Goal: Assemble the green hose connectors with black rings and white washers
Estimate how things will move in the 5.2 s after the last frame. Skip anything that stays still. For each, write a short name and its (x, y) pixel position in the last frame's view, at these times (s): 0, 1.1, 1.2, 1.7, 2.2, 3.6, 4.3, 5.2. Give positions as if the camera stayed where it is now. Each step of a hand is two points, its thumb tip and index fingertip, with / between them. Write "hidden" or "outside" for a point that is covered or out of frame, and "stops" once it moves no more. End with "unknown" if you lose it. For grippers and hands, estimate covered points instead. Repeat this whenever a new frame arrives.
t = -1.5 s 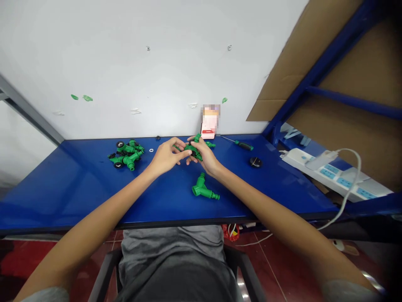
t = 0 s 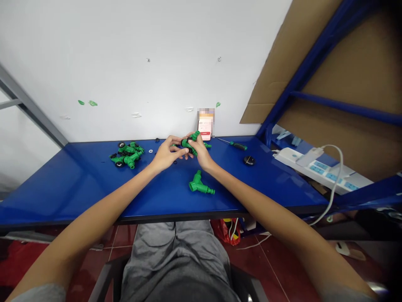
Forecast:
left hand: (190, 151)/(181, 143) (189, 149)/(188, 148) (188, 149)/(188, 148) (185, 150)/(189, 150) (186, 151)/(192, 148) (186, 149)/(186, 149) (181, 146)/(178, 147) (182, 150)/(178, 149)

